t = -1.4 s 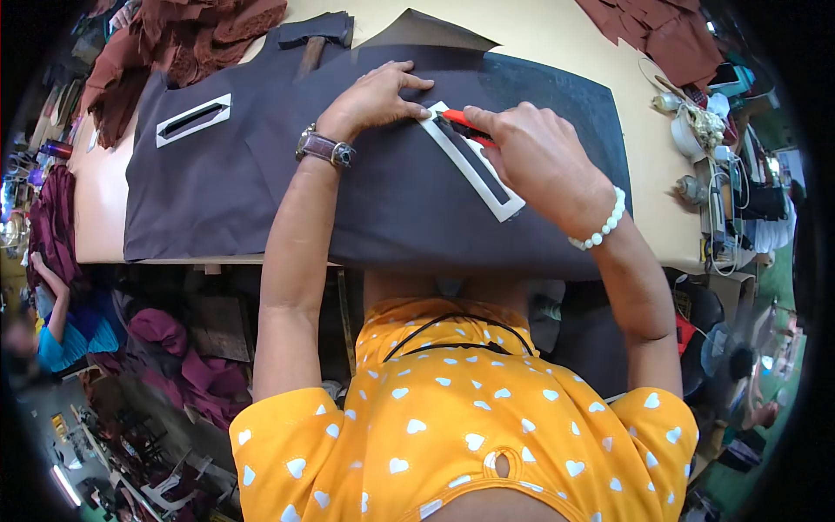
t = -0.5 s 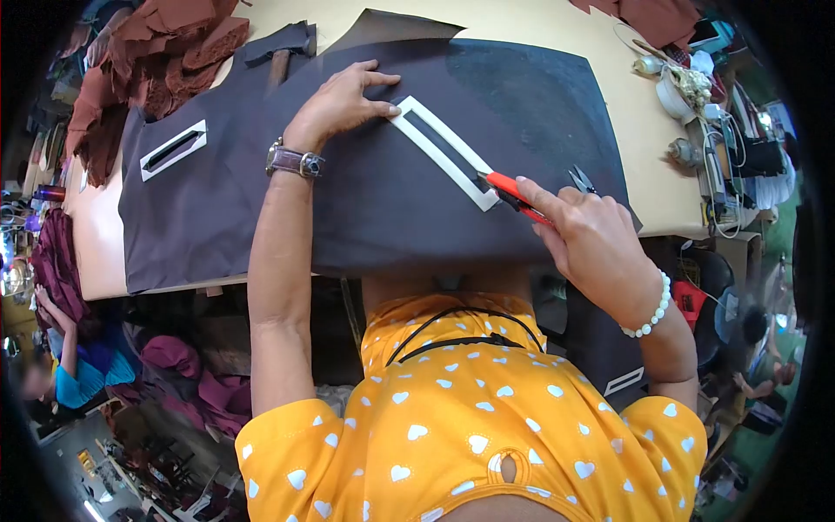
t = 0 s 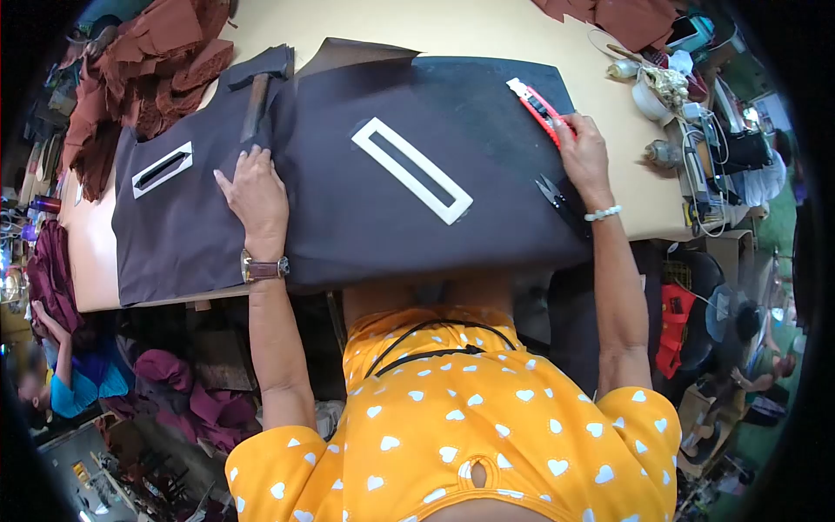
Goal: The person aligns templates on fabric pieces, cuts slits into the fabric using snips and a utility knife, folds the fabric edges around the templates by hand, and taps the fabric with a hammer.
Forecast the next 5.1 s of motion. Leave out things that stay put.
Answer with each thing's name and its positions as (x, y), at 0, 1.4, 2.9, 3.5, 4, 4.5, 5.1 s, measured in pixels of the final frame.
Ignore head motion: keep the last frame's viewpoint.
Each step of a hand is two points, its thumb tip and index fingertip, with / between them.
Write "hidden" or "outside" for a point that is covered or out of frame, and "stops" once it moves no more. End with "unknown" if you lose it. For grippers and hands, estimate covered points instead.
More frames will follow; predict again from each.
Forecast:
black thread snips: (560, 202) (436, 198) (450, 193) (443, 196) (456, 223) (457, 211) (455, 239)
dark fabric piece with slot template: (417, 176) (377, 193) (394, 176) (390, 180) (405, 179) stops
left hand: (273, 164)/(262, 148) (342, 144)/(364, 159) (394, 164)/(379, 168) (402, 169)/(405, 176) (412, 186)/(414, 182) (419, 186)/(419, 177) (427, 196)/(432, 188)
right hand: (558, 121)/(562, 124) (437, 175)/(417, 179) (454, 173)/(457, 182) (456, 194)/(463, 203) (466, 207)/(465, 218) (469, 211)/(474, 220) (472, 220)/(454, 198)

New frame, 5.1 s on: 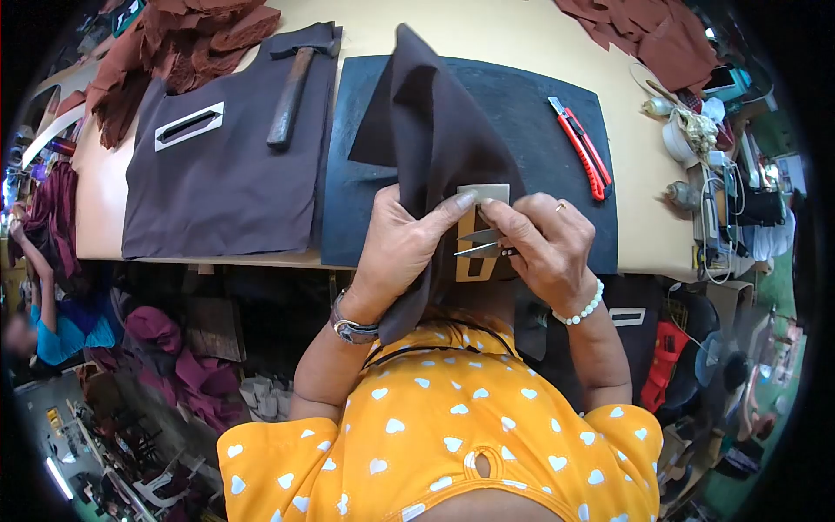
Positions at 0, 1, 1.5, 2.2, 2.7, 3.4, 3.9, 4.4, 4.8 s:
black thread snips: (485, 244) (519, 209) (509, 213) (487, 216) (472, 233) (471, 239) (469, 236) (475, 244) (470, 238)
dark fabric piece with slot template: (441, 176) (387, 199) (412, 269) (413, 160) (403, 169) (398, 181) (401, 187) stops
left hand: (469, 198)/(473, 191) (327, 152)/(258, 128) (384, 234)/(375, 212) (442, 154)/(438, 146) (431, 192)/(430, 179) (433, 203)/(436, 192) (438, 211)/(438, 193) (440, 218)/(441, 202) (440, 206)/(444, 202)
right hand: (504, 228)/(493, 205) (497, 222)/(493, 217) (514, 221)/(503, 198) (503, 205)/(471, 202) (482, 215)/(477, 215) (480, 229)/(482, 221) stops

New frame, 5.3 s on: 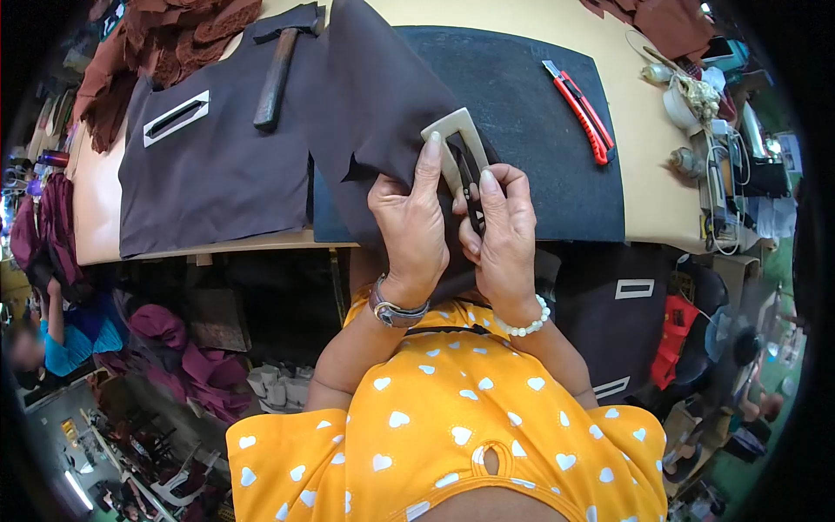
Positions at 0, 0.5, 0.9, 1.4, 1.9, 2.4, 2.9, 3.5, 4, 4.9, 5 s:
black thread snips: (472, 196) (480, 193) (486, 179) (495, 160) (523, 138) (563, 131) stops
dark fabric piece with slot template: (398, 130) (396, 136) (399, 135) (398, 144) (405, 163) (412, 156) (407, 180) (423, 189) (418, 194) (390, 192) (386, 193)
left hand: (433, 142)/(436, 137) (444, 152)/(446, 142) (440, 134)/(444, 125) (449, 157)/(454, 150) (396, 113)/(398, 103) (399, 112)/(402, 103) (253, 170)/(211, 157) (440, 175)/(448, 161) (433, 175)/(444, 164) (362, 168)/(355, 140) (360, 165)/(354, 140)
right hand: (488, 175)/(483, 172) (494, 174)/(497, 169) (506, 185)/(516, 162) (479, 153)/(481, 139) (499, 124)/(507, 122) (447, 161)/(449, 127) (514, 175)/(501, 129) (503, 187)/(491, 154) (493, 168)/(498, 135) (393, 153)/(409, 100) (375, 153)/(389, 101)

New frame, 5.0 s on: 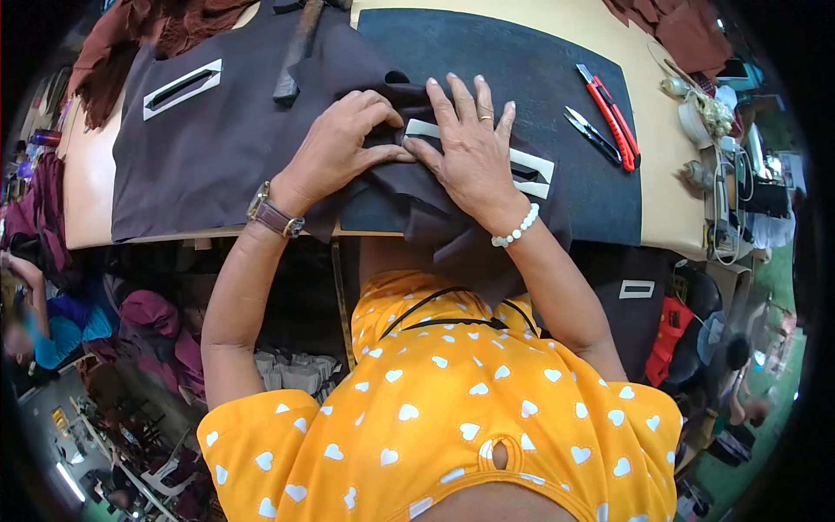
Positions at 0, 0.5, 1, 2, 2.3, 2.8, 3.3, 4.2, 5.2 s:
dark fabric piece with slot template: (424, 183) (434, 182) (353, 9) (505, 119) (502, 120) (487, 125) (471, 130) (473, 120) hidden
left hand: (397, 150)/(393, 123) (395, 147)/(382, 133) (451, 47)/(424, 4) (489, 178)/(492, 165) (486, 179)/(493, 169) (440, 189)/(434, 177) (420, 192)/(411, 177) (433, 71)/(427, 26) unknown
right hand: (414, 139)/(435, 86) (385, 91)/(410, 79) outside (539, 181)/(533, 161) (551, 190)/(551, 180) (523, 167)/(541, 128) (487, 172)/(507, 128) (426, 67)/(438, 52) unknown

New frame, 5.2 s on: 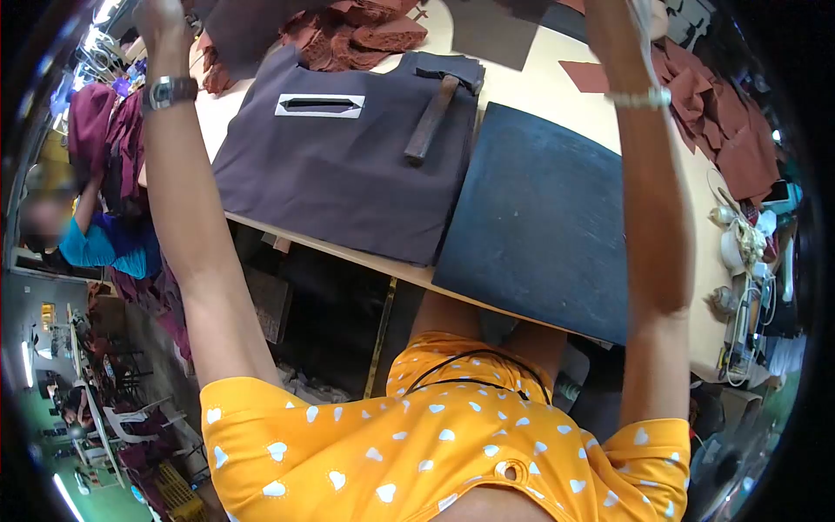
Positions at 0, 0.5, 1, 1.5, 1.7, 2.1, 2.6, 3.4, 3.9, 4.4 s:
dark fabric piece with slot template: (280, 16) (337, 140) (339, 158) (353, 156) (351, 161) (347, 154) (338, 163) (343, 153) (350, 151) (352, 153)
wooden-handled hammer: (434, 112) (434, 112) (434, 112) (434, 112) (434, 112) (434, 112) (434, 112) (434, 112) (469, 98) (452, 114)
left hand: outside (216, 155)/(201, 140) (233, 141)/(203, 138) (279, 84)/(271, 75) (259, 86)/(252, 84) (252, 61)/(249, 71) (289, 96)/(283, 86) (296, 97)/(292, 89) (378, 105)/(364, 84) (394, 122)/(370, 84)
right hand: outside (439, 185)/(442, 146) (419, 214)/(433, 169) (417, 212)/(430, 173) (417, 213)/(428, 174) (413, 211)/(426, 173) (424, 176)/(422, 145) (444, 147)/(454, 110) (458, 120)/(469, 102) (440, 113)/(469, 94)

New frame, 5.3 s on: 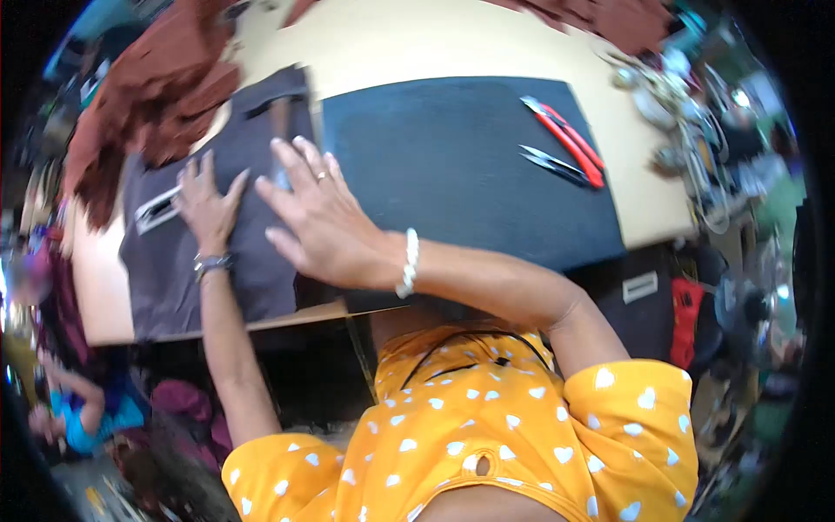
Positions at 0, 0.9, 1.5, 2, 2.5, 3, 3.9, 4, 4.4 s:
dark fabric piece with slot template: (633, 313) (617, 331) (620, 330) (673, 311) (650, 165) (613, 176) (448, 219) (445, 217) (447, 211)
right hand: (275, 233)/(265, 179) (647, 338)/(652, 347) (675, 353)/(676, 355) (754, 269)/(749, 261) (705, 16)/(685, 0) (622, 264)/(620, 243) (488, 312)/(486, 259) (511, 279)/(538, 234) (592, 226)/(630, 201)

